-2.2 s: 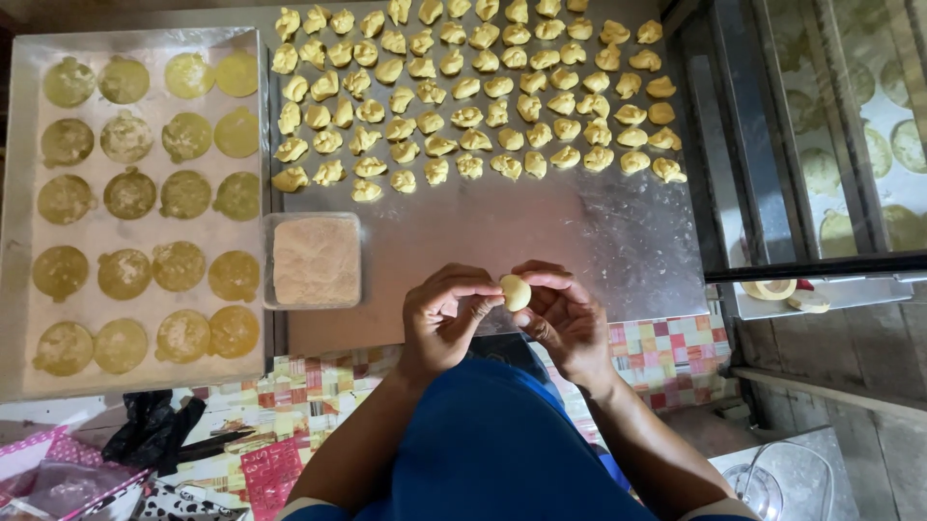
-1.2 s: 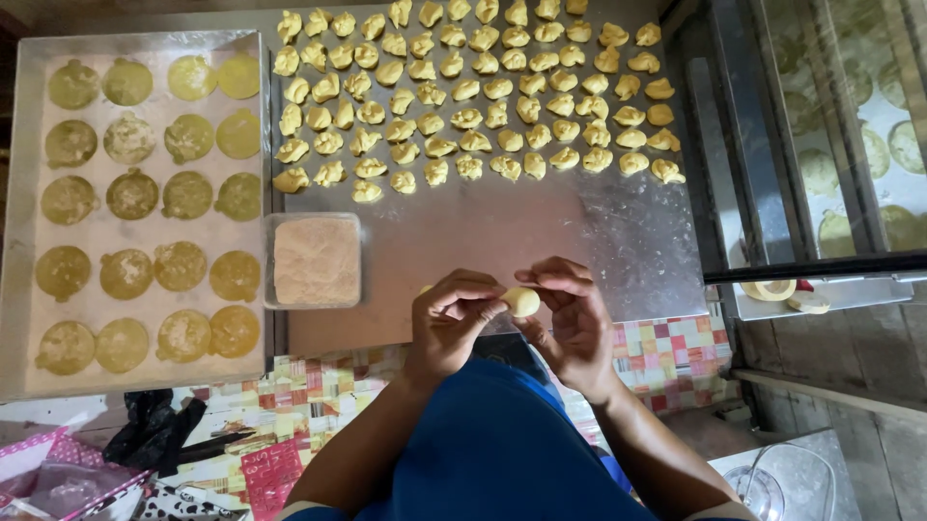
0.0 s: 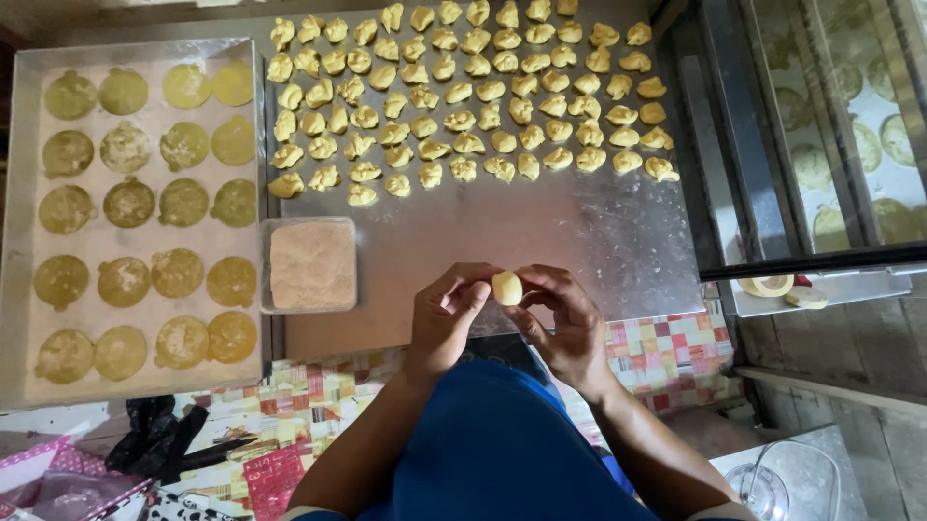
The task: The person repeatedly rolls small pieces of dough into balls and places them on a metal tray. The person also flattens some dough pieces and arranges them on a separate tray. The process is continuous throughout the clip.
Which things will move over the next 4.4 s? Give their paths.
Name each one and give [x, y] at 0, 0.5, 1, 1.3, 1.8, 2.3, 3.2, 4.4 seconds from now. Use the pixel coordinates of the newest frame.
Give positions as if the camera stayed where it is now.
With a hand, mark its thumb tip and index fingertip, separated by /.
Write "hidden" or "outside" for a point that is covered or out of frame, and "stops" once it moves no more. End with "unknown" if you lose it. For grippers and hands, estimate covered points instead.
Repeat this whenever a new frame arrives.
yellow dough ball: [507, 288] [507, 275] [518, 286] [507, 289] [377, 269] [315, 248] [333, 250] [333, 250]
yellow dough ball: [423, 298] [423, 298] [423, 298] [423, 298] [423, 298] [423, 298] [452, 280] [476, 322]
left hand: [487, 280]/[495, 272] [494, 281]/[490, 266] [491, 296]/[490, 276] [484, 299]/[482, 280] [419, 307]/[408, 290] [433, 324]/[413, 300] [434, 316]/[419, 298] [466, 316]/[468, 308]
right hand: [505, 312]/[523, 271] [511, 298]/[517, 264] [539, 289]/[509, 267] [529, 299]/[508, 271] [416, 274]/[411, 244] [362, 234]/[353, 230] [467, 276]/[460, 266] [477, 324]/[479, 298]

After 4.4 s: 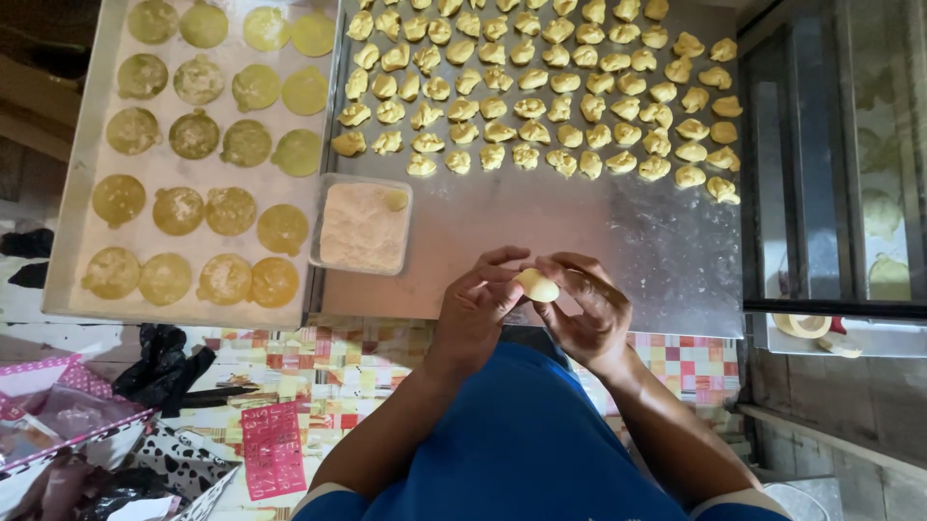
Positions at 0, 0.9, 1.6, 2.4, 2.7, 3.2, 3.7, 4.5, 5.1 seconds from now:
yellow dough ball: [537, 285] [527, 293] [543, 300] [534, 274] [518, 257] [530, 274] [542, 284] [529, 284] [542, 283]
left hand: [518, 283]/[520, 276] [508, 275]/[504, 271] [517, 276]/[518, 274] [513, 275]/[510, 264] [507, 262]/[502, 253] [522, 286]/[510, 266] [531, 302]/[525, 289] [517, 288]/[514, 285] [525, 285]/[522, 276]
right hand: [530, 291]/[539, 265] [519, 304]/[519, 262] [536, 304]/[541, 270] [525, 283]/[531, 250] [527, 302]/[541, 233] [538, 298]/[543, 272] [547, 300]/[561, 269] [542, 299]/[548, 256] [531, 302]/[545, 267]

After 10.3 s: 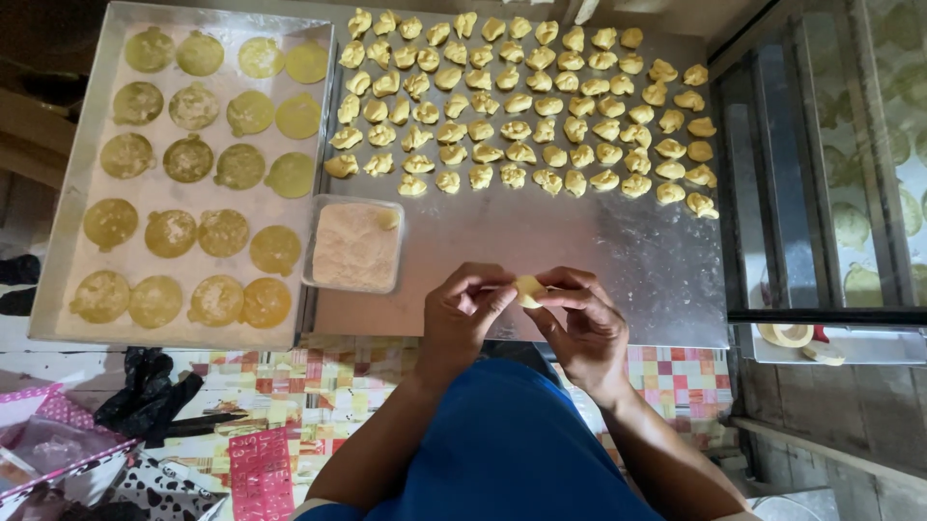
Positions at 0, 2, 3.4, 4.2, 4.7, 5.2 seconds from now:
left hand: [516, 288]/[510, 273] [469, 297]/[465, 296] [473, 291]/[468, 287] [468, 296]/[464, 287] stops
right hand: [529, 312]/[541, 296] [546, 293]/[539, 269] [521, 303]/[519, 274] [528, 268]/[522, 254] [522, 298]/[514, 282] [539, 269]/[531, 250]

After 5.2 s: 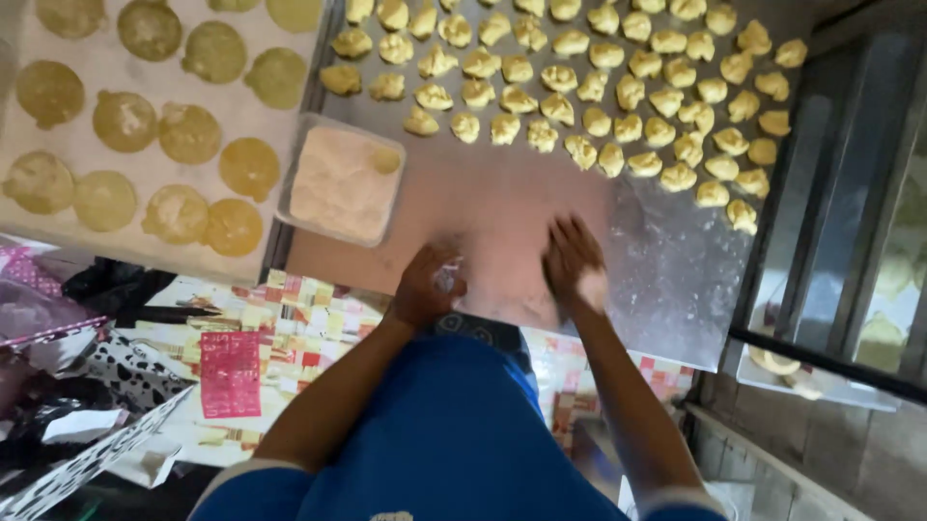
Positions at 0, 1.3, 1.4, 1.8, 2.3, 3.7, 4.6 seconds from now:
right hand: [547, 251]/[544, 229] [552, 255]/[543, 232] [534, 278]/[527, 253] [515, 261]/[514, 249] [540, 261]/[540, 236] [517, 293]/[527, 270] [582, 291]/[569, 275]

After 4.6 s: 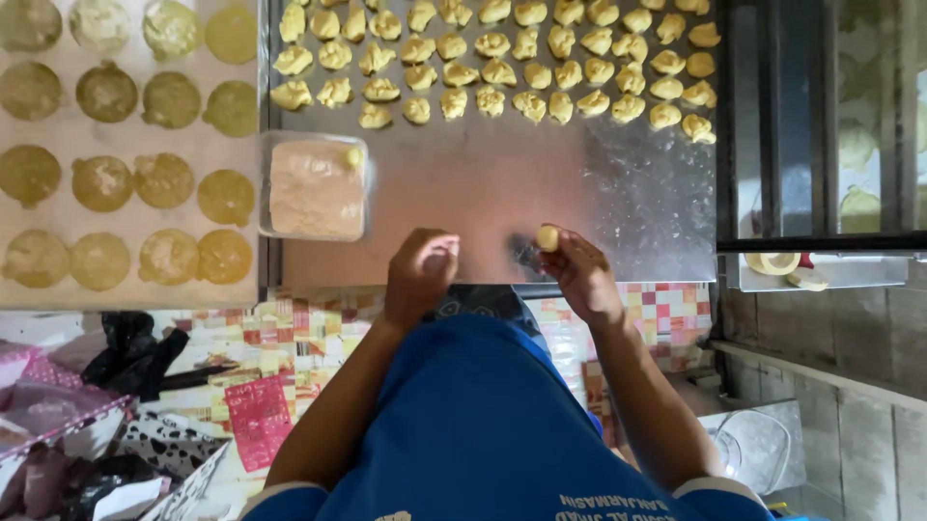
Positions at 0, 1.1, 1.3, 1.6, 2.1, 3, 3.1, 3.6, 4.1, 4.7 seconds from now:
yellow dough ball: [547, 237] [517, 251] [517, 255] [519, 257] [521, 272] [511, 269] [492, 275] [318, 164] stops
left hand: [456, 246]/[456, 238] [500, 271]/[512, 268] [506, 274]/[509, 267] [503, 277]/[508, 269] [501, 286]/[504, 275] [472, 290]/[474, 273] [462, 293]/[463, 275] [290, 307]/[283, 296] [233, 322]/[225, 313] [380, 215]/[376, 201]
right hand: [562, 239]/[546, 229] [536, 254]/[514, 238] [532, 263]/[514, 238] [540, 264]/[521, 238] [530, 288]/[537, 265] [524, 280]/[516, 251] [514, 275]/[501, 249] [323, 164]/[318, 150] [313, 162]/[316, 161] [492, 134]/[484, 124]

